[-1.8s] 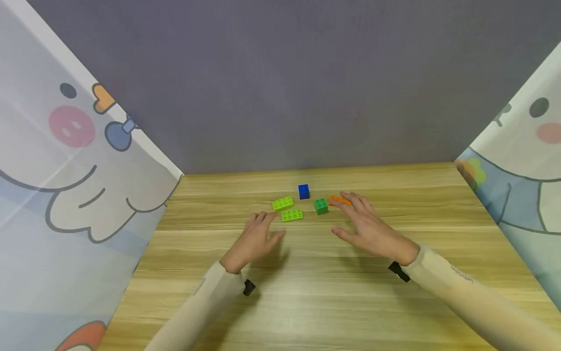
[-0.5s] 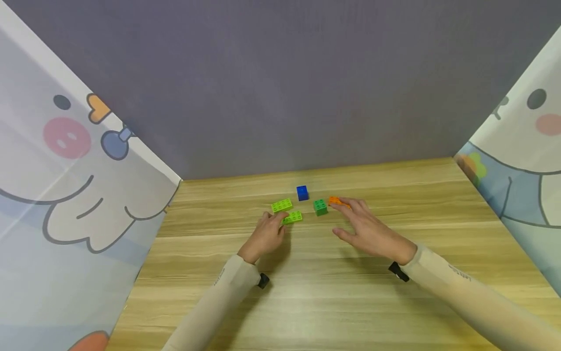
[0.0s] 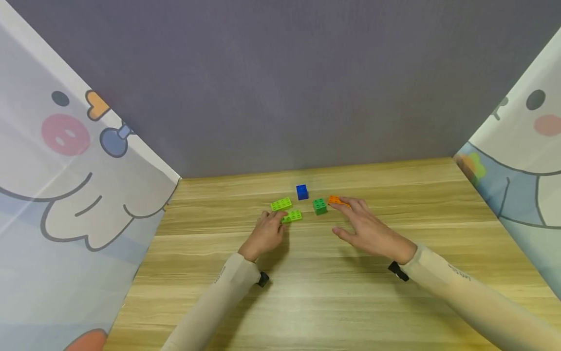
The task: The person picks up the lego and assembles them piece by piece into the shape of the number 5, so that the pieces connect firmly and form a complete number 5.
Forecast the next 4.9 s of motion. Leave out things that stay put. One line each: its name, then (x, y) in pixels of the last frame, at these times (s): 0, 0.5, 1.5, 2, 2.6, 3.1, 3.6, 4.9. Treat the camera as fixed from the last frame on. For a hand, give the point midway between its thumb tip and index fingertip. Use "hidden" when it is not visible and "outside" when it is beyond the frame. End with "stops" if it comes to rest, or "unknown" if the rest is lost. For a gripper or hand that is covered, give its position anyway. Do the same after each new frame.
lime green flat lego plate: (291, 216) (291, 215) (292, 219) (294, 224) (298, 234) (304, 238) (306, 239) (309, 239)
left hand: (285, 222) (287, 222) (288, 229) (288, 230) (291, 239) (299, 244) stops
right hand: (333, 220) (335, 220) (331, 222) (332, 223) (329, 231) (323, 242) stops

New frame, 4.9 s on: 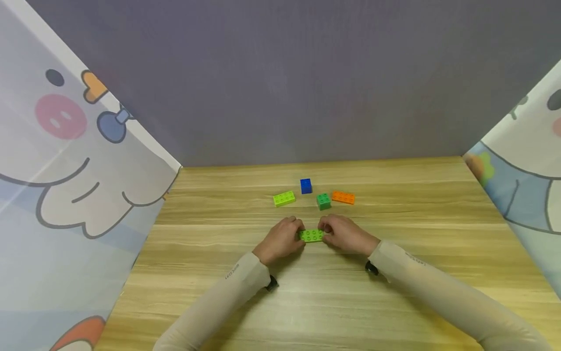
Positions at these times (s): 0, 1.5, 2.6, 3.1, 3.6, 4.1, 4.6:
green square lego brick: (323, 201) (323, 202) (321, 206) (315, 210) (313, 214) (314, 216) (316, 224)
left hand: (304, 242) (300, 235) (303, 224) (307, 217) (308, 219) (309, 221) (311, 228)
right hand: (322, 238) (327, 201) (323, 204) (317, 210) (316, 215) (317, 218) (318, 225)

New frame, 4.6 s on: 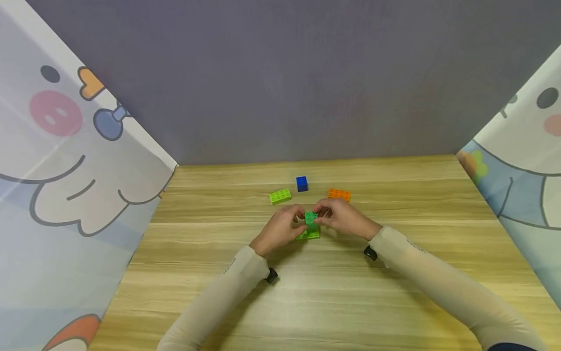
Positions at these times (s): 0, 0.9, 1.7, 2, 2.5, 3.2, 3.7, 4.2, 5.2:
left hand: (307, 225) (309, 231) (309, 233) (309, 234) (308, 235) (308, 230) (307, 228) (295, 215) (274, 197)

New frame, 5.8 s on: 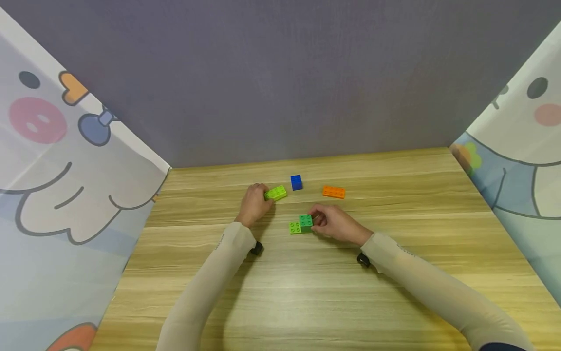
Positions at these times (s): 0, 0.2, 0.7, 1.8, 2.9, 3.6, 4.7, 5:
lime green long lego brick: (276, 193) (278, 194) (284, 202) (297, 212) (301, 213) stops
left hand: (269, 197) (270, 197) (278, 205) (291, 218) (296, 219) stops
right hand: (310, 227) (310, 225) (310, 222) (312, 219) stops

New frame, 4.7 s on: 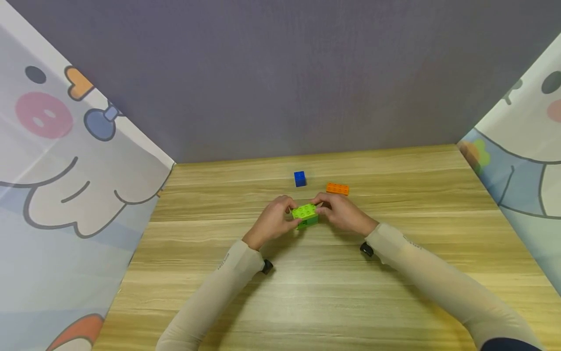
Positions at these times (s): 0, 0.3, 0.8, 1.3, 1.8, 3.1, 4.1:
left hand: (299, 219) (299, 219) (299, 215) (299, 215) (300, 215) (298, 207) (296, 181)

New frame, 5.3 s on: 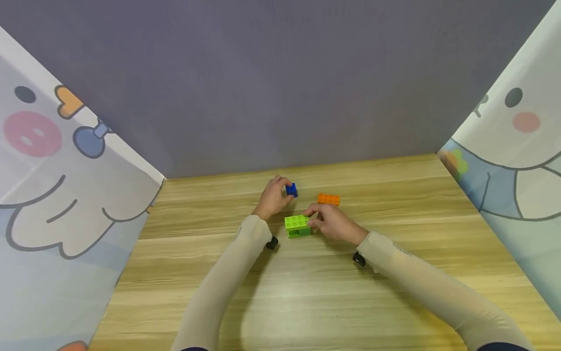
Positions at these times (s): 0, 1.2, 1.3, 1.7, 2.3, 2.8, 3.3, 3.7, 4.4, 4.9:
blue square lego brick: (291, 190) (289, 192) (288, 192) (286, 192) (284, 202) (284, 212) (283, 215) (285, 216) (291, 215) (291, 215)
left hand: (292, 192) (289, 190) (289, 191) (287, 191) (284, 202) (284, 214) (283, 217) (286, 218) (290, 218) (291, 219)

